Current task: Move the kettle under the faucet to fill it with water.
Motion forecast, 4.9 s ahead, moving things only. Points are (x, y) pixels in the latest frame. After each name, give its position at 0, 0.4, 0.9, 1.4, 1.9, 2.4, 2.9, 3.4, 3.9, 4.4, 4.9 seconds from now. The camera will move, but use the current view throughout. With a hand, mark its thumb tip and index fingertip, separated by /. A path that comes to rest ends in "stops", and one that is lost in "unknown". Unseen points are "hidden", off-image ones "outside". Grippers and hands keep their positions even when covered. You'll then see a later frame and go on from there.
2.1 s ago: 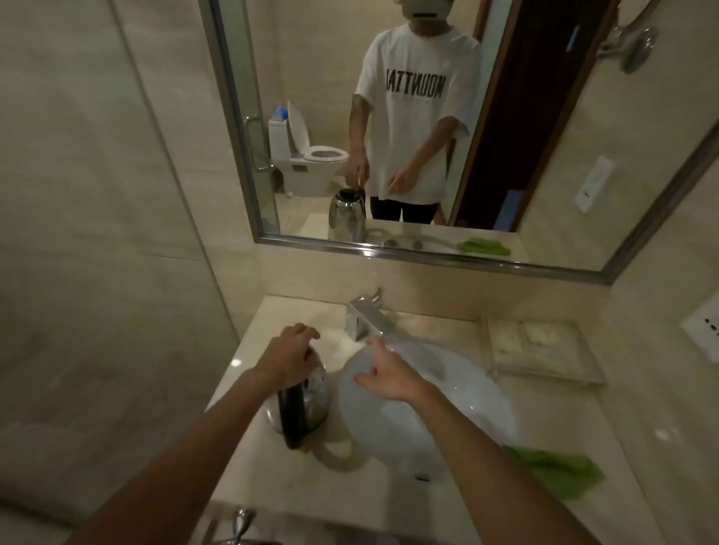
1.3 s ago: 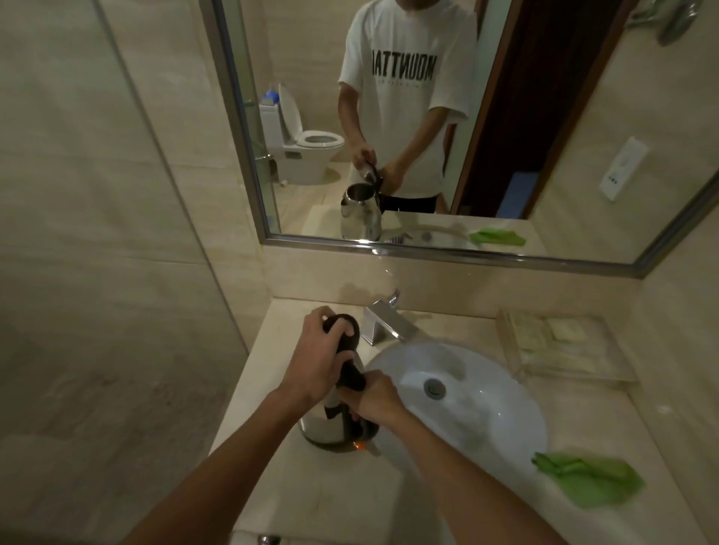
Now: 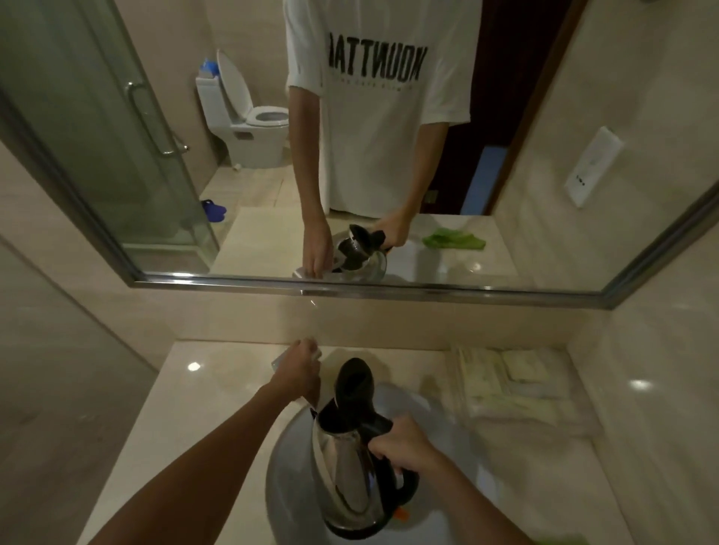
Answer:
stainless steel kettle with black lid and handle: (354, 466) (335, 454) (340, 460) (338, 465) (336, 461) (336, 460) (337, 457) (350, 467) (360, 519) outside outside
left hand: (318, 359)/(315, 351) (316, 381)/(316, 349) (306, 363)/(320, 338) (309, 363)/(321, 335) (314, 367)/(321, 336) (317, 370)/(323, 328) (317, 367)/(323, 333) (317, 377)/(318, 347) (330, 425)/(331, 397) (224, 465)/(233, 438) (135, 542)/(160, 521)
right hand: (378, 454)/(382, 451) (361, 448)/(363, 443) (370, 455)/(370, 449) (368, 458)/(369, 451) (363, 455)/(365, 450) (361, 454)/(361, 450) (362, 451)/(362, 448) (374, 465)/(375, 458) (386, 502)/(388, 493) (307, 540)/(314, 526) outside

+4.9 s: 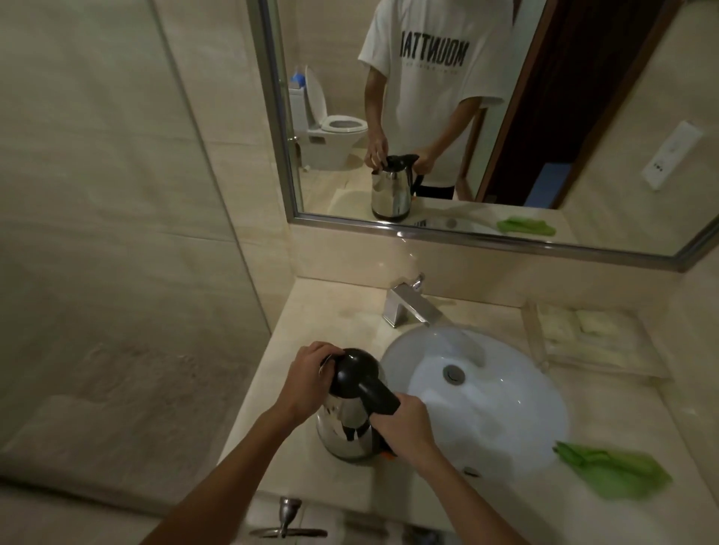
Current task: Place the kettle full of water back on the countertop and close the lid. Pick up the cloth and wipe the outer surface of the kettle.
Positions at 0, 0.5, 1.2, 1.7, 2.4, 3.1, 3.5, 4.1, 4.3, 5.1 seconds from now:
stainless steel kettle with black lid and handle: (351, 408) (346, 414) (349, 400) (367, 404) (364, 397) (349, 406) (346, 402) (343, 398) (342, 397) (346, 401)
green cloth: (615, 471) (615, 471) (615, 471) (592, 471) (485, 425) (377, 387) (371, 406) (370, 419) (356, 427) (377, 384)
left hand: (330, 360)/(343, 353) (335, 376)/(338, 363) (384, 412)/(375, 383) (393, 405)/(362, 362) (367, 417)/(368, 357) (354, 404)/(344, 352) (354, 393)/(342, 351) (343, 387)/(338, 353) (336, 385)/(337, 353) (352, 394)/(346, 358)
right hand: (371, 417)/(379, 417) (359, 435)/(363, 426) (556, 456)/(558, 436) (567, 472)/(561, 469) (519, 415)/(518, 417) (396, 371)/(391, 366) (375, 394)/(372, 386) (374, 395)/(362, 397) (365, 405)/(363, 395) (384, 366)/(365, 367)

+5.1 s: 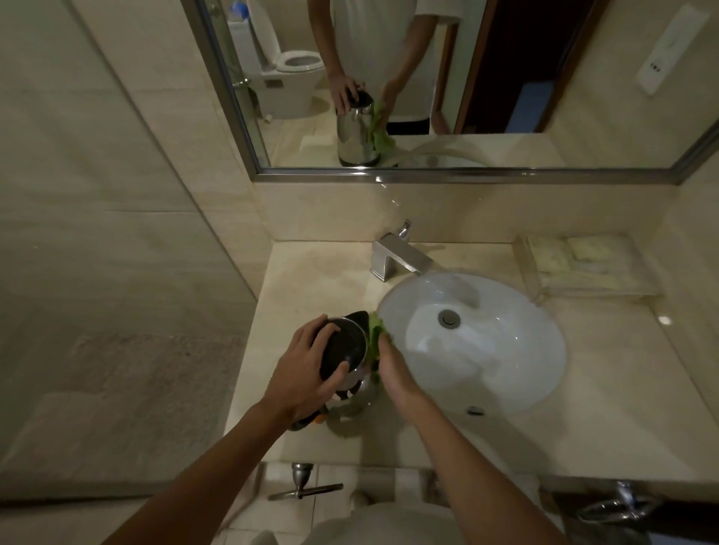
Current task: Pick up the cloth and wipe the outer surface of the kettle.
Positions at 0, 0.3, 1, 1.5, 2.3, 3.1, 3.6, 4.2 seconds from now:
stainless steel kettle with black lid and handle: (344, 369) (348, 367) (347, 358) (331, 354) (328, 359) (344, 371) (340, 352) (343, 352)
green cloth: (374, 342) (379, 335) (384, 343) (363, 349) (350, 379) (409, 360) (366, 314) (361, 320)
left hand: (349, 361)/(338, 323) (353, 371)/(347, 329) (356, 354)/(341, 320) (333, 341)/(317, 316) (316, 343)/(313, 319) (334, 384)/(345, 312) (323, 314)/(290, 307) (334, 312)/(335, 303)
right hand: (379, 326)/(359, 329) (385, 323)/(365, 333) (377, 342)/(372, 337) (357, 357)/(356, 336) (358, 375)/(341, 367) (415, 347)/(409, 334) (367, 309)/(352, 298) (364, 327)/(351, 323)

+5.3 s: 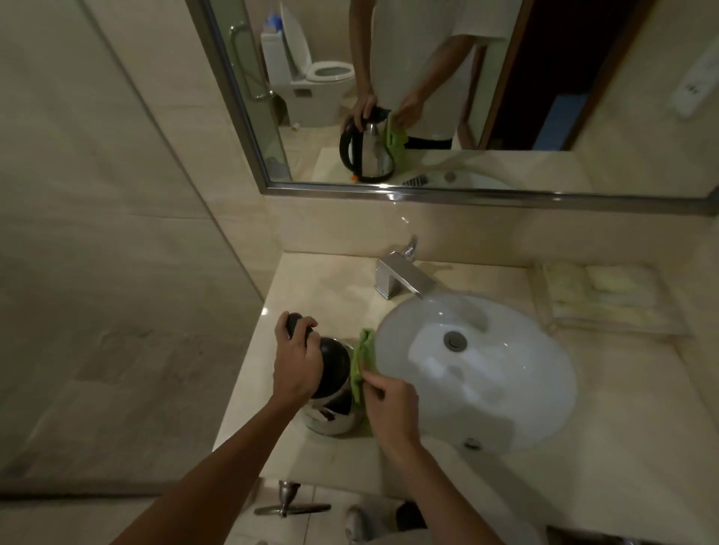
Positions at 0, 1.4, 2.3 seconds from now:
green cloth: (363, 362) (306, 432) (478, 400)
left hand: (314, 331)/(320, 325) (309, 336)/(317, 333) (476, 401)/(482, 381)
right hand: (364, 383)/(359, 366) (313, 433)/(318, 416) (489, 405)/(487, 377)

